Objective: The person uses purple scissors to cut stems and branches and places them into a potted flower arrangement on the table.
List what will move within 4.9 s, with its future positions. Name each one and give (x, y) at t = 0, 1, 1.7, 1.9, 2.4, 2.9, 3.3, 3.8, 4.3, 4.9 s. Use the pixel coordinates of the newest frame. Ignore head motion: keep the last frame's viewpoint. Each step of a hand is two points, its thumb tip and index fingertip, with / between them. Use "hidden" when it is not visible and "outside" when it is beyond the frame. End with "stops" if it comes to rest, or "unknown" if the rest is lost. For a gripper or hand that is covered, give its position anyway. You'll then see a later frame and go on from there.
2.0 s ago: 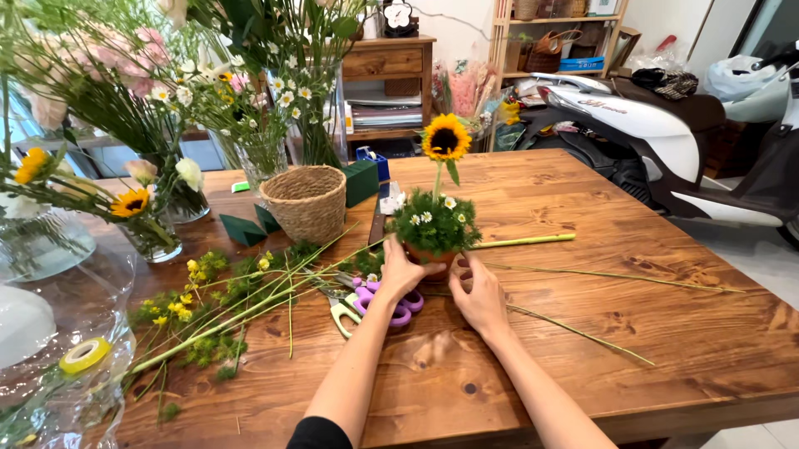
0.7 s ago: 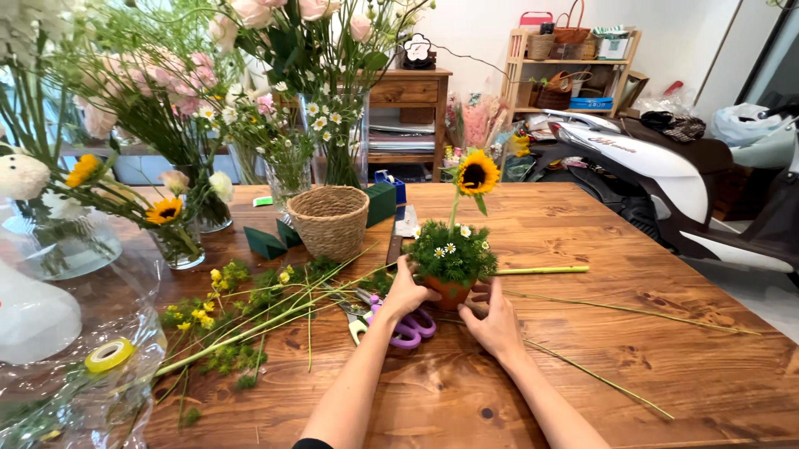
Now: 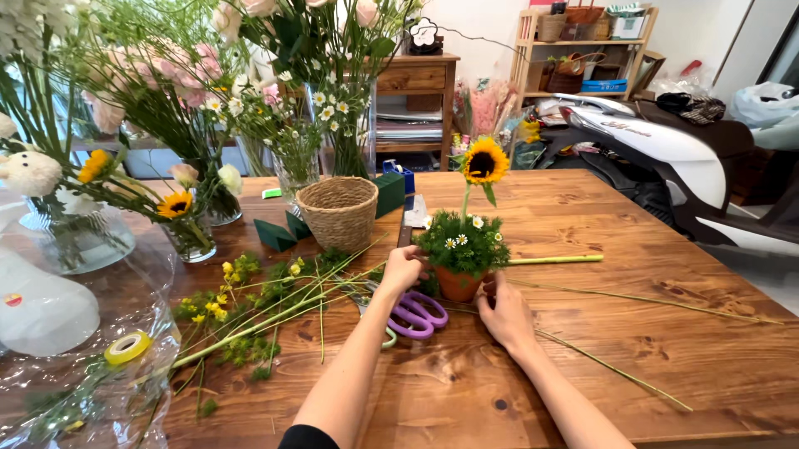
purple scissors: (409, 309) (409, 309) (397, 310) (388, 308) (393, 315) (396, 306) (379, 318) (382, 311) stops
leafy sprig with yellow flowers: (237, 287) (237, 287) (237, 287) (237, 287) (237, 287) (237, 287) (237, 287) (233, 282) (253, 279) (327, 247)
left hand: (422, 270)/(432, 254) (425, 281)/(429, 267) (347, 260)/(352, 249) (308, 266)/(317, 255) (356, 293)/(359, 289) (350, 277)/(353, 279) (300, 249)/(308, 244) (220, 291)/(215, 292) (244, 277)/(243, 285) (317, 236)/(318, 228)
right hand: (480, 297)/(485, 284) (461, 297)/(474, 299) (406, 314)/(413, 315) (387, 318)/(386, 301) (400, 332)/(401, 297) (400, 326)/(401, 287) (385, 337)/(380, 301) (388, 331)/(383, 299) stops

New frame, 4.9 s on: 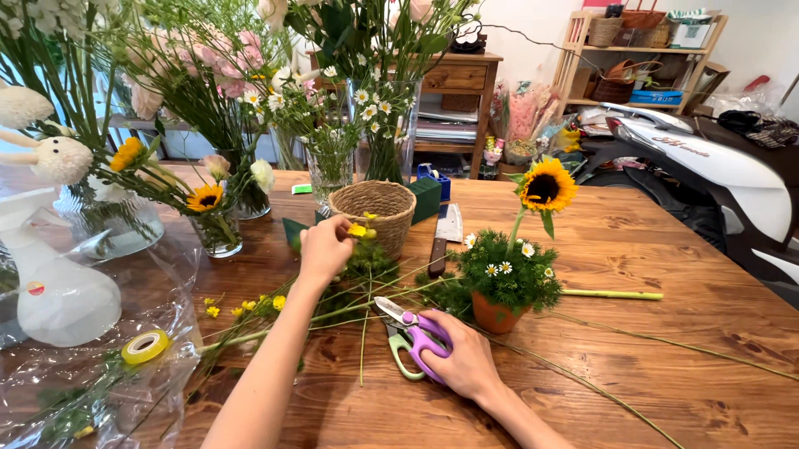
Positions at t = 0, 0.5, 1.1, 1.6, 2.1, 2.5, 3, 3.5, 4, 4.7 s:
purple scissors: (421, 332) (425, 326) (440, 294) (523, 136) (559, 80) (587, 97) (682, 4) (635, 54) (592, 64) (581, 63)
leafy sprig with yellow flowers: (362, 253) (356, 247) (333, 263) (333, 263) (333, 263) (333, 263) hidden hidden hidden hidden
long curly branch: (524, 37) (524, 37) (524, 37) (524, 37) (524, 37) (524, 37) outside outside outside outside
thin twig cutting with small leaves: hidden hidden hidden hidden hidden hidden hidden (607, 91) (607, 91) (559, 102)
left hand: (351, 240)/(352, 231) (334, 235)/(349, 224) (365, 221)/(386, 220) (410, 134)/(437, 135) (447, 51)/(474, 53) (471, 28)/(491, 33) (522, 56)/(539, 46) (507, 66)/(524, 49) (504, 90)/(511, 92) (547, 98)/(551, 110)
right hand: (424, 351)/(421, 315) (428, 347)/(425, 310) (437, 320)/(438, 281) (517, 106)/(508, 114) (547, 24)/(544, 49) (562, 52)/(568, 77) outside (603, 39)/(611, 49) (567, 50)/(578, 56) (558, 45)/(569, 50)

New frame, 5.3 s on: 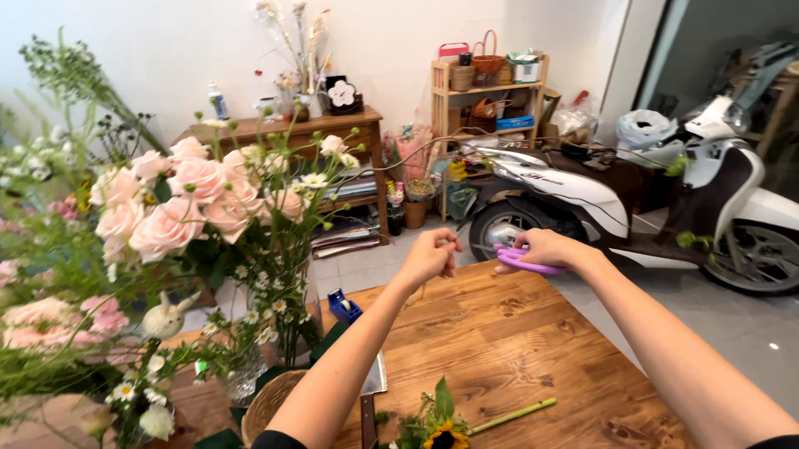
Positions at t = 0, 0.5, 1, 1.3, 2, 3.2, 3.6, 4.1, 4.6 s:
purple scissors: (522, 259) (566, 272) (640, 284) (699, 295) (684, 280) (578, 295) (571, 290) (550, 281) (460, 292)
long curly branch: (468, 137) (491, 149) (516, 142) (531, 139) (494, 145) (500, 151) (503, 146) (478, 131) hidden
thin twig cutting with small leaves: hidden hidden hidden hidden (556, 291) (522, 324) (523, 324) (476, 283) (392, 289)
left hand: (453, 245)/(461, 249) (486, 233)/(493, 234) (583, 216)/(564, 220) (606, 207)/(604, 212) (532, 256)/(540, 272) (516, 294)/(516, 305) (522, 295)/(521, 304) (451, 248)/(462, 266) (358, 245)/(373, 263)
right hand: (493, 277)/(512, 259) (535, 287)/(553, 268) (605, 295)/(623, 280) (662, 303)/(679, 288) (654, 294)/(670, 271) (556, 315)/(561, 293) (554, 306)/(559, 289) (530, 305)/(539, 278) (439, 319)/(452, 285)

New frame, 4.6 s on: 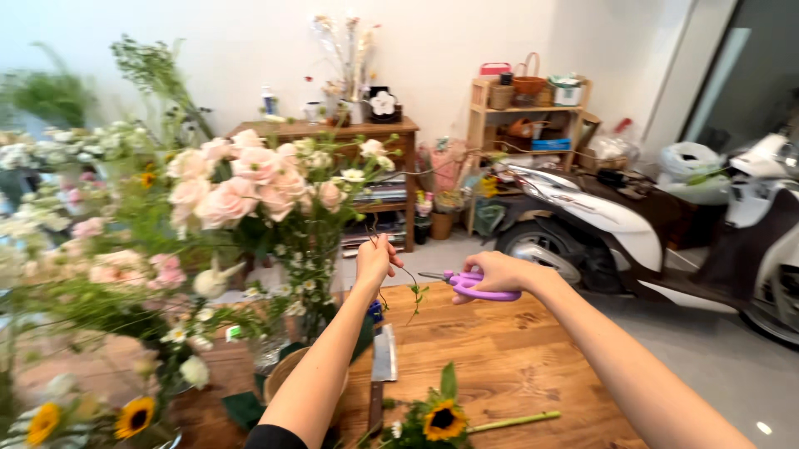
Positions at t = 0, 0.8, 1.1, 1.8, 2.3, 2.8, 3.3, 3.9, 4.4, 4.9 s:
purple scissors: (471, 286) (421, 280) (482, 275) (636, 276) (690, 290) (627, 271) (529, 223) (480, 184) stops
long curly branch: hidden hidden hidden (530, 166) (549, 164) (522, 152) (501, 156) (496, 143) stops
thin twig cutting with small leaves: (409, 278) (349, 266) (406, 244) (493, 246) (548, 271) (506, 214) (464, 179) (418, 142) (415, 142) (419, 136)
left hand: (383, 237)/(395, 254) (336, 208)/(349, 230) (409, 183)/(420, 201) (544, 195)/(544, 193) (593, 224)/(598, 220) (517, 169)/(520, 164) (454, 170)/(454, 151) (444, 152)/(442, 149) stops
right hand: (449, 306)/(464, 281) (405, 298)/(418, 275) (467, 290)/(476, 266) (595, 289)/(622, 265) (644, 302)/(674, 280) (590, 285)/(612, 264) (508, 234)/(518, 213) (466, 207)/(483, 181) (474, 209)/(488, 181) (475, 204)/(486, 179)

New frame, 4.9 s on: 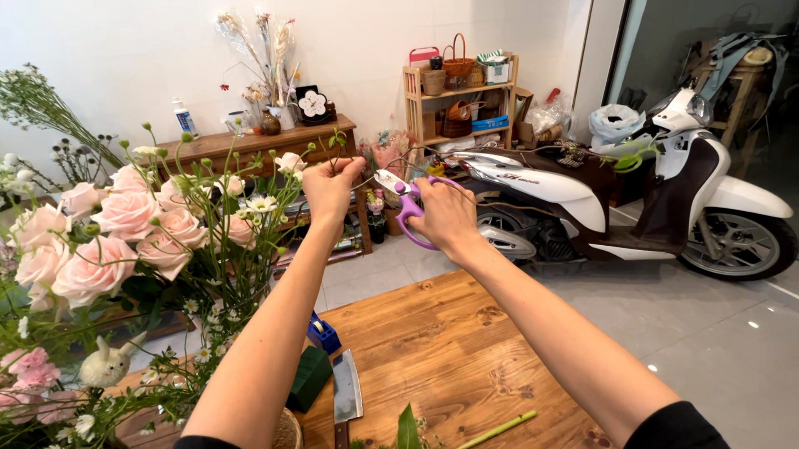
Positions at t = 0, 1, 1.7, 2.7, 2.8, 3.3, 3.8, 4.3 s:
purple scissors: (412, 202) (362, 260) outside outside stops
long curly branch: (418, 150) hidden (371, 150) hidden hidden hidden hidden hidden
thin twig cutting with small leaves: (332, 152) (248, 187) (262, 355) outside outside outside outside outside
left hand: (363, 161)/(363, 161) (264, 185)/(282, 200) (293, 345)/(289, 363) outside outside outside outside outside
right hand: (410, 219)/(417, 188) (359, 274)/(359, 234) outside/(299, 416) outside outside outside outside outside

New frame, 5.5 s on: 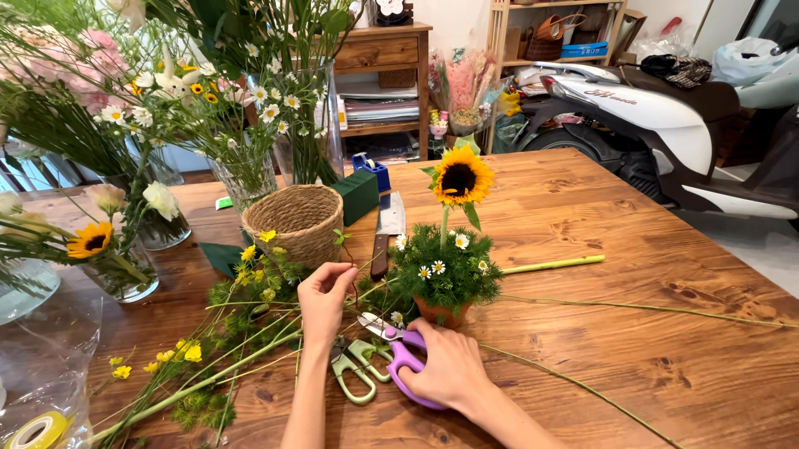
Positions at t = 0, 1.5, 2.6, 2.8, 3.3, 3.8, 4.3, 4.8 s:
purple scissors: (406, 353) (408, 356) (433, 375) (416, 384) (419, 375) stops
thin twig cutting with small leaves: (348, 262) (322, 267) (322, 302) (336, 307) (357, 294) (364, 294) (372, 300) (377, 308)
left hand: (355, 271)/(356, 270) (332, 247)/(334, 255) (320, 292)/(313, 301) (321, 292)/(323, 305) (348, 286)/(334, 272) (361, 298)/(362, 296) (376, 304)/(376, 302) (383, 310)/(382, 310)
right hand: (402, 368)/(410, 330) (395, 365)/(401, 325) (420, 328)/(413, 369) (400, 332)/(391, 377) (406, 322)/(396, 364) stops

